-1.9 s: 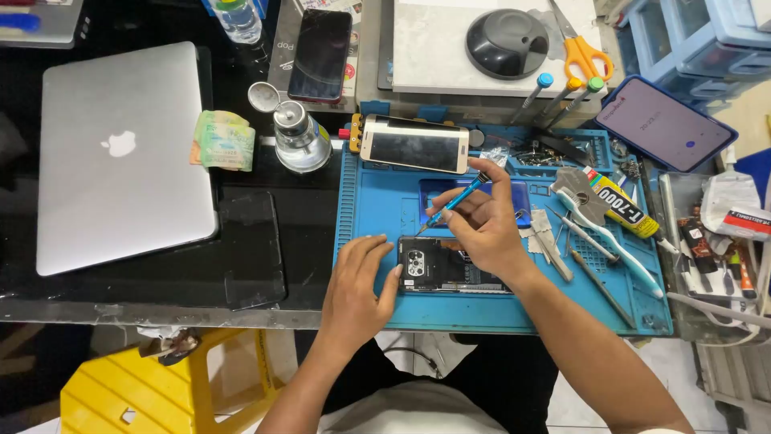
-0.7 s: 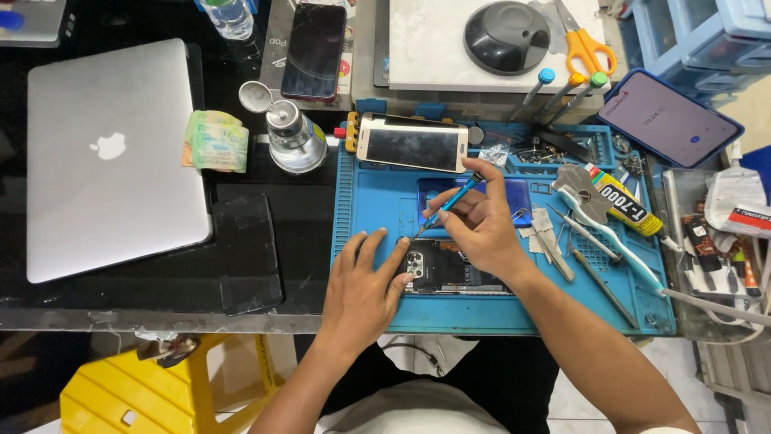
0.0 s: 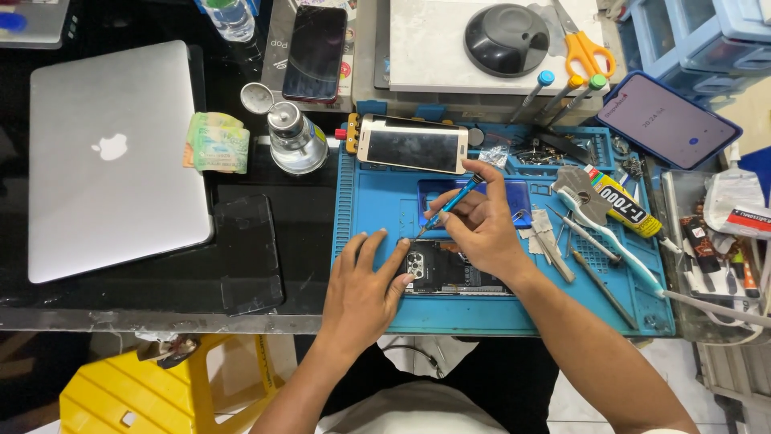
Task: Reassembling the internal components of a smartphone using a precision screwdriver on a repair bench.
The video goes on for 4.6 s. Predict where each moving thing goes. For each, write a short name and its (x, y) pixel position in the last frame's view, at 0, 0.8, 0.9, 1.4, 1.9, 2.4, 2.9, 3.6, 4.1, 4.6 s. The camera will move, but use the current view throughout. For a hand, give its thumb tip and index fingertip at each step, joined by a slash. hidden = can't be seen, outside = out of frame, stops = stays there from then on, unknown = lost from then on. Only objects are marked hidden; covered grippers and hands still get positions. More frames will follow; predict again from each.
blue precision screwdriver: (448, 205) (446, 207) (445, 208) (438, 214) (437, 214) (437, 214) (435, 217) (420, 225) (424, 224) (418, 218)
right hand: (443, 218)/(464, 163) (441, 221)/(461, 167) (441, 222)/(456, 170) (435, 225)/(446, 175) (435, 225)/(446, 175) (435, 224)/(446, 176) (434, 229)/(442, 181) (421, 227)/(407, 205) (424, 219)/(417, 199) (415, 224)/(393, 196)

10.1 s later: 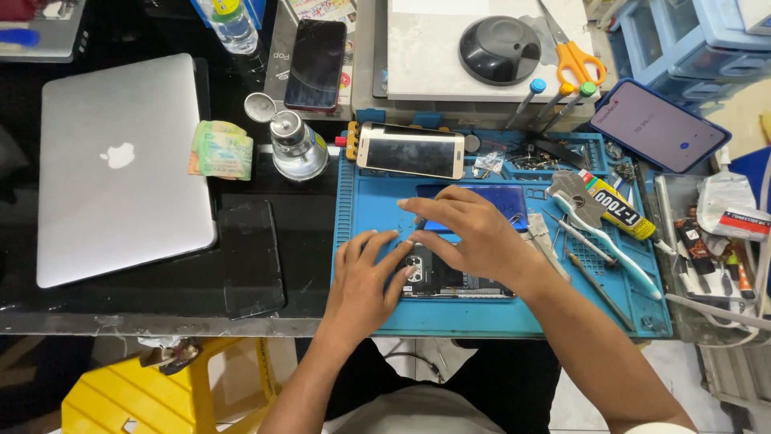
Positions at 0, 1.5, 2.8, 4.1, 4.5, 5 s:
blue precision screwdriver: (419, 223) (466, 185) (443, 191) (449, 190) (452, 189) (464, 185)
left hand: (410, 271)/(410, 248) (427, 285)/(423, 245) (425, 262)/(405, 231) (406, 233)/(401, 222) (422, 239)/(406, 225) (426, 223)/(418, 216)
right hand: (414, 235)/(400, 206) (459, 197)/(484, 139) (437, 201)/(458, 145) (441, 198)/(472, 141) (445, 197)/(476, 143) (456, 195)/(494, 138)

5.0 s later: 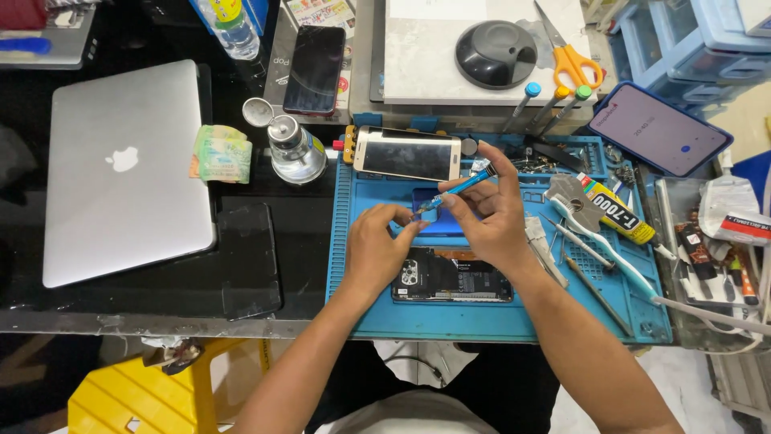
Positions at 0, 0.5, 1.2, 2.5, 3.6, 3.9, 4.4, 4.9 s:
blue precision screwdriver: (458, 189) (454, 191) (454, 193) (411, 224) (391, 232) stops
left hand: (422, 227)/(414, 220) (418, 224)/(415, 219) (419, 226)/(411, 221) (372, 267)/(393, 250) (382, 280)/(399, 258) stops
right hand: (450, 199)/(487, 143) (447, 202)/(481, 147) (446, 203)/(478, 149) (406, 235)/(416, 194) (388, 233)/(371, 211) (392, 240)/(381, 210) (390, 243)/(378, 214) (393, 244)/(374, 218)

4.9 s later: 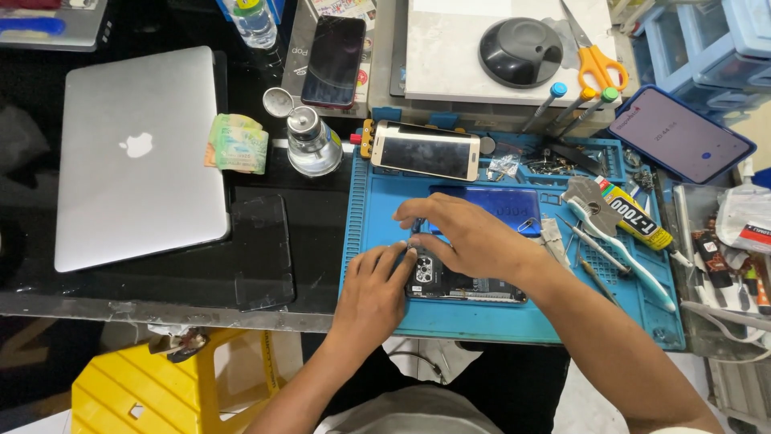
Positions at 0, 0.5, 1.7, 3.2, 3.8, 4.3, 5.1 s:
blue precision screwdriver: (414, 228) (412, 228) (413, 227) (413, 227) (409, 227) (408, 225) (467, 179)
right hand: (411, 240)/(394, 213) (410, 237)/(391, 220) (412, 241)/(396, 216) (410, 241)/(393, 214) (407, 240)/(390, 218) (409, 239)/(390, 214) (452, 192)/(484, 138)

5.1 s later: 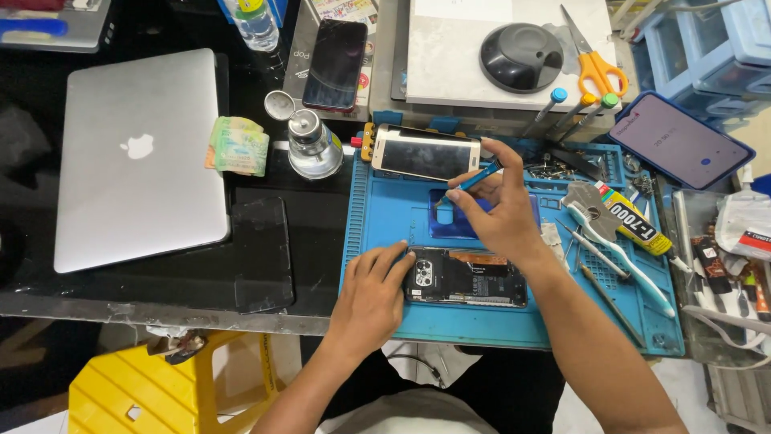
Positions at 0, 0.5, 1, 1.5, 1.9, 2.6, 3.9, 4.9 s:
blue precision screwdriver: (469, 183) (447, 190) (458, 184) (459, 184) (450, 189) (456, 190) (454, 196) (455, 198)
left hand: (390, 284)/(412, 258) (396, 277)/(411, 258) (400, 240)/(413, 217) (392, 226)/(407, 212) (392, 223)/(405, 212) (415, 228)/(408, 213) (413, 226)/(410, 220) (421, 227)/(415, 223)
right hand: (454, 196)/(485, 143) (438, 200)/(460, 151) (448, 193)/(477, 141) (447, 195)/(476, 143) (440, 199)/(464, 148) (443, 203)/(477, 147) (441, 212)/(473, 158) (438, 213)/(475, 155)

